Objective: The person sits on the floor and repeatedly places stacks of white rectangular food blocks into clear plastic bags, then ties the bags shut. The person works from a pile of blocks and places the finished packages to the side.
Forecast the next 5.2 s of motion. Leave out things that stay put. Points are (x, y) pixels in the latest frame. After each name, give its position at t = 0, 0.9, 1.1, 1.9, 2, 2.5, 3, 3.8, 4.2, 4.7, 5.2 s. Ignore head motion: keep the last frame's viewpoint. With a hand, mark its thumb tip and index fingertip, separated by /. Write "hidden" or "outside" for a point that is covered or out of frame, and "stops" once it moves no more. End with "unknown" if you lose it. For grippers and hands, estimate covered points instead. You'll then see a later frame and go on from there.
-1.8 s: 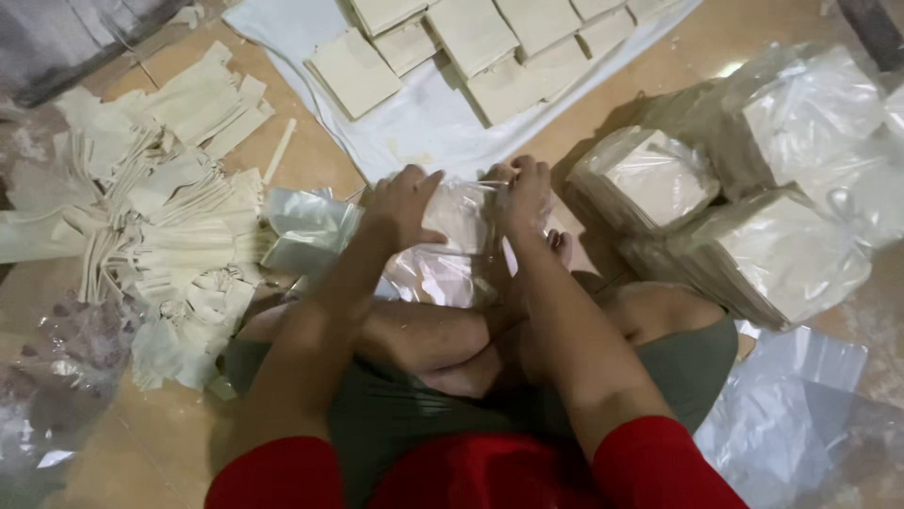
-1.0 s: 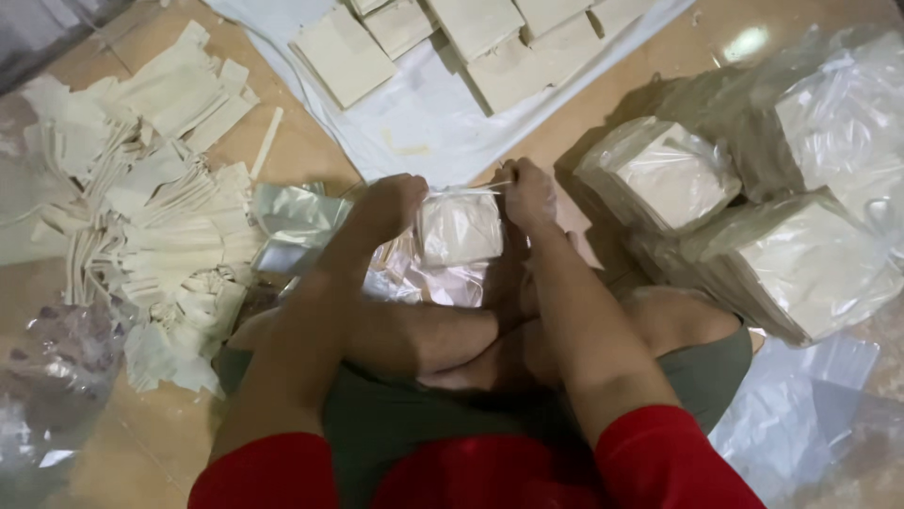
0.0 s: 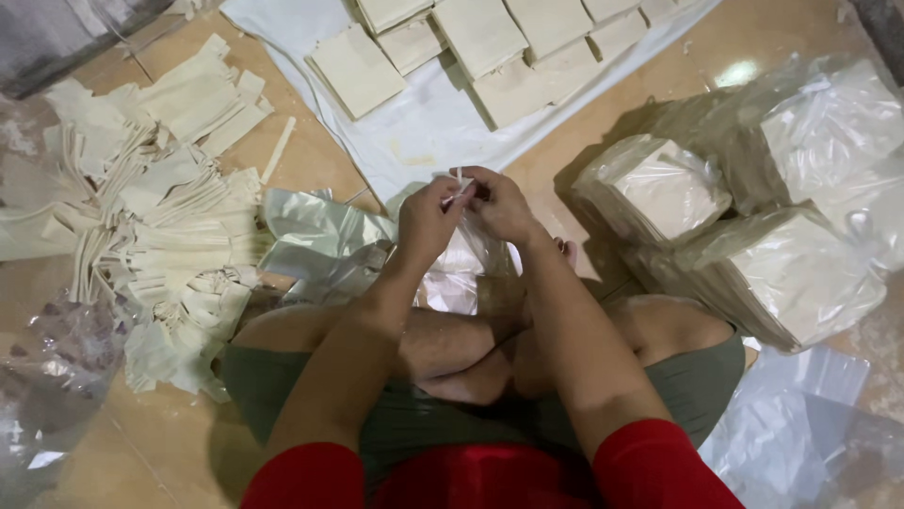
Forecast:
bagged stack of white sheets: (459, 246) (451, 246) (455, 240) (474, 220) (470, 224) (461, 229) (464, 242) stops
clear plastic bag: hidden hidden hidden hidden hidden (396, 236) (410, 266) (398, 297) (405, 292) (447, 286) (416, 192)
left hand: (463, 199)/(459, 185) (450, 213)/(440, 203) (455, 233)/(443, 197) (466, 228)/(449, 208) (460, 234)/(443, 211) (372, 214)/(372, 224) (420, 261)/(416, 234) (399, 279)/(404, 261) (358, 262)/(352, 224) (462, 339)/(447, 231) (329, 235)/(304, 229)
right hand: (463, 203)/(453, 172) (478, 199)/(480, 200) (477, 205)/(485, 197) (499, 170)/(503, 193) (495, 174)/(502, 197) (454, 213)/(481, 177) (482, 217)/(503, 176) (440, 282)/(440, 210) (473, 253)/(477, 251) (475, 273)/(473, 262) (552, 239)/(510, 242)

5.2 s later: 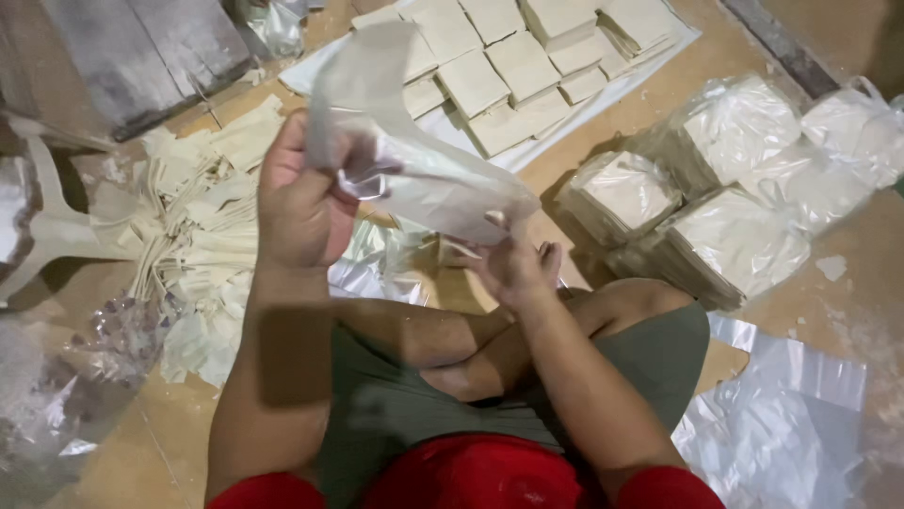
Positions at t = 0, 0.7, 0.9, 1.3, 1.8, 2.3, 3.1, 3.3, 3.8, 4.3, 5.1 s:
clear plastic bag: (410, 148) (445, 216) (490, 214) (484, 227) (474, 230) (469, 216) (490, 213) (493, 220) (522, 260) (461, 216) (475, 240)
stack of white square sheets: (420, 96) (420, 96) (420, 96) (420, 96) (420, 96) (379, 114) (378, 117) (373, 136) (493, 226) (449, 207) (481, 245)
left hand: (349, 143)/(333, 138) (386, 210)/(337, 186) (480, 260)/(468, 225) (456, 230)/(462, 231) (427, 214)/(428, 215) (371, 124)/(354, 126) (384, 122)/(341, 114) (374, 131)/(353, 119) (493, 256)/(475, 206) (460, 224)/(415, 183) (480, 237)/(477, 235)
right hand: (519, 204)/(491, 219) (495, 207)/(492, 238) (464, 216)/(465, 243) (459, 223)/(498, 244) (522, 229)/(505, 186) (518, 221)/(514, 218) (522, 198)/(524, 216) (519, 186)/(524, 207) (530, 185)/(526, 206) (499, 239)/(518, 250) (462, 268)/(452, 280)

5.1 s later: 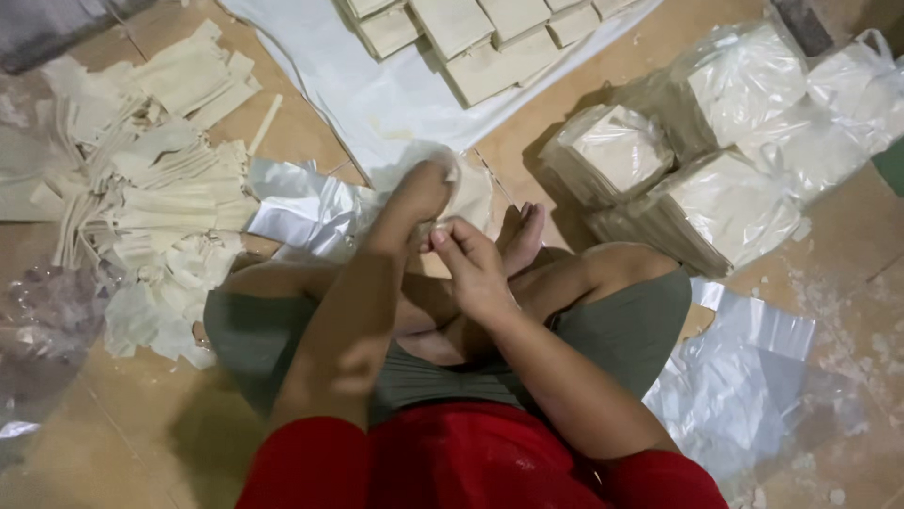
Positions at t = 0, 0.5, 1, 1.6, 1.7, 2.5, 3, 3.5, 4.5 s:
clear plastic bag: (449, 191) (443, 180) (440, 184) (452, 183) (455, 184) (444, 181) (439, 187) (445, 170) (447, 193)
stack of white square sheets: (455, 195) (447, 189) (443, 189) (452, 193) (455, 192) (442, 184) (438, 190) (445, 171) (447, 197)
left hand: (454, 186)/(450, 184) (411, 153)/(408, 116) (375, 171)/(402, 150) (463, 177)/(468, 151) (452, 161)/(451, 140) (461, 152)/(465, 161) (465, 158)/(459, 170) (449, 212)/(453, 148) (446, 172)/(438, 155)
right hand: (436, 224)/(425, 237) (453, 212)/(450, 232) (467, 191)/(476, 210) (456, 165)/(450, 120) (452, 167)/(449, 127) (462, 170)/(460, 152) (484, 163)/(486, 148) (467, 145)/(459, 146) (465, 154)/(471, 161)

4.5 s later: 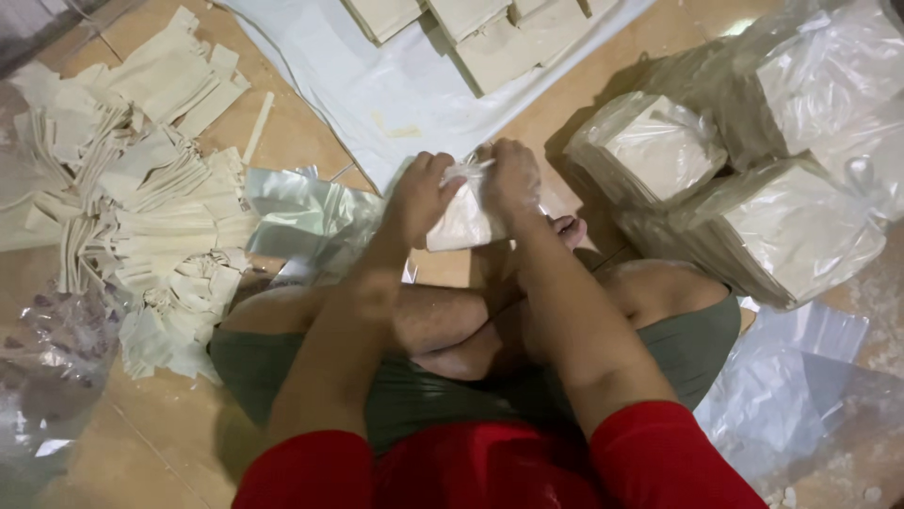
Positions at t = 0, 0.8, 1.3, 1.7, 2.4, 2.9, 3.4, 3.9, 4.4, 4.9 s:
clear plastic bag: (463, 209) (465, 212) (464, 215) (458, 215) (461, 203) (443, 209) (468, 227) stops
stack of white square sheets: (463, 215) (465, 217) (464, 221) (458, 219) (461, 205) (443, 211) (468, 229) stops
clear plastic bag: hidden hidden hidden hidden hidden (379, 211) (358, 238) (414, 239) (460, 235) (510, 257)
left hand: (461, 179)/(451, 160) (457, 174)/(463, 167) (453, 171)/(456, 169) (458, 162)/(456, 170) (459, 191)/(427, 188) (382, 229)/(355, 182) (353, 180)/(344, 174) (396, 180)/(394, 174) (402, 226)/(389, 236) (467, 260)/(466, 237)
right hand: (481, 156)/(488, 162) (456, 180)/(442, 165) (464, 169)/(452, 149) (465, 171)/(460, 163) (478, 165)/(497, 176) (462, 172)/(481, 139) (448, 183)/(469, 139) (426, 211)/(434, 201) (502, 218)/(523, 221) (481, 206)/(504, 210)

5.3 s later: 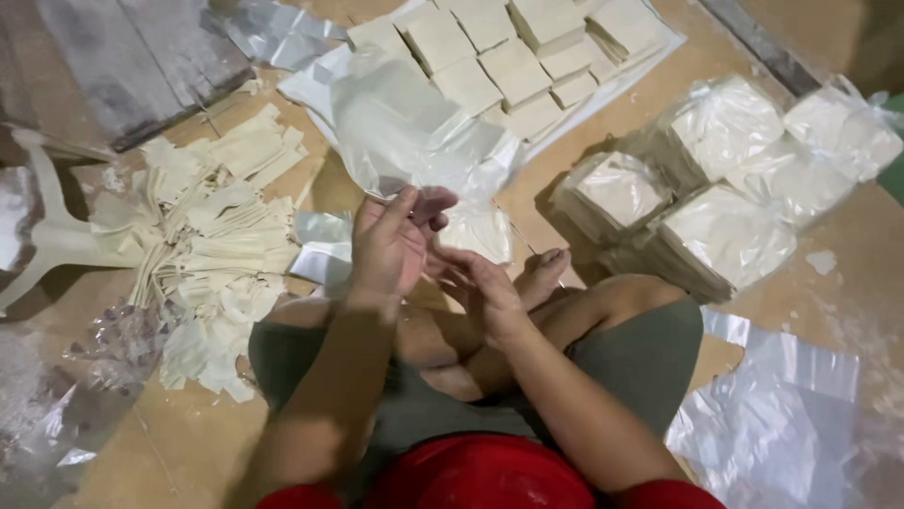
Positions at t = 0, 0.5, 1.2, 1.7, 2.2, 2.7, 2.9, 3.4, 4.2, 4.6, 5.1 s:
clear plastic bag: (412, 134) (449, 188) (459, 234) (489, 226) (477, 226) (477, 227) (476, 230) (479, 207) (488, 195) stops
stack of white square sheets: (468, 88) (468, 88) (468, 88) (468, 88) (468, 88) (468, 88) (468, 88) (468, 88) (463, 96) (467, 86) (424, 101)
left hand: (411, 188)/(412, 190) (448, 217)/(439, 219) (424, 215)/(393, 205) (484, 230)/(485, 206) (457, 198)/(466, 211) (468, 202)/(468, 212) (465, 200)/(462, 210) (450, 190)/(450, 200) (456, 96)/(438, 107) (465, 81)/(458, 103) (417, 99)/(393, 76)
right hand: (474, 254)/(440, 245) (472, 224)/(484, 216) (501, 201)/(495, 237) (482, 196)/(483, 224) (473, 211)/(505, 237) (472, 191)/(495, 191) (471, 209)/(503, 201) (517, 223)/(510, 163) (498, 210)/(529, 212) (515, 206)/(527, 211) (517, 182)/(531, 191)

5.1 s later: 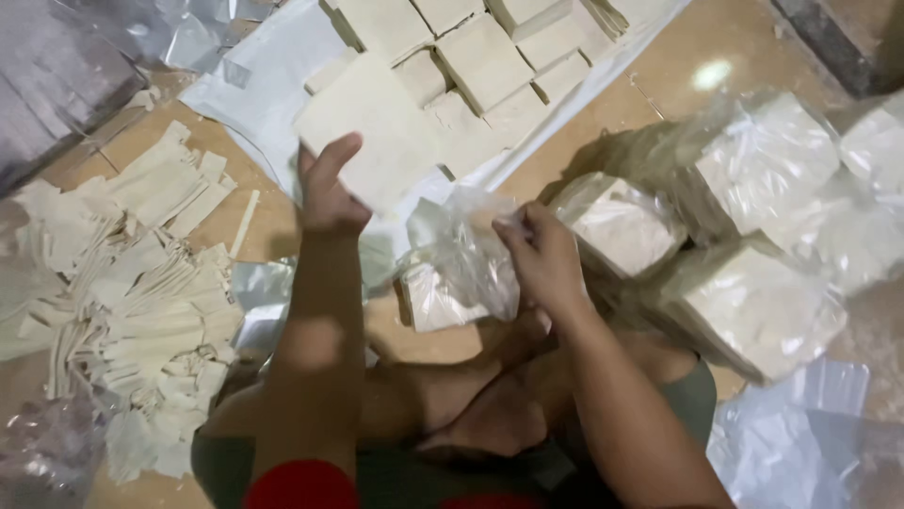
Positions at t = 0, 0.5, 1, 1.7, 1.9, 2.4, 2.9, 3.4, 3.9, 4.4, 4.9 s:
clear plastic bag: (469, 247) (486, 330) (440, 285) (442, 307) (442, 286) (432, 310) (427, 332) (429, 359) (449, 325) (429, 308) (436, 279)
stack of white square sheets: (370, 130) (443, 311) (424, 288) (454, 291) (455, 277) (436, 338) (431, 358) (429, 387) (446, 346) (427, 322) (432, 288)
left hand: (359, 129)/(325, 95) (451, 329)/(401, 292) (442, 311)/(404, 262) (432, 274)/(413, 250) (452, 251)/(441, 238) (383, 264)/(380, 237) (349, 297)/(362, 287) (418, 328)/(443, 299) (442, 298)/(438, 298) (438, 258)/(445, 259) (431, 322)/(421, 238)
right hand: (499, 227)/(517, 234) (504, 260)/(503, 274) (476, 298)/(484, 296) (429, 401)/(416, 426) (435, 376)/(427, 396) (452, 375)/(446, 389) (455, 365)/(461, 374) (431, 326)/(413, 290) (450, 293)/(449, 261) (447, 269)/(443, 257) (472, 239)/(470, 230)

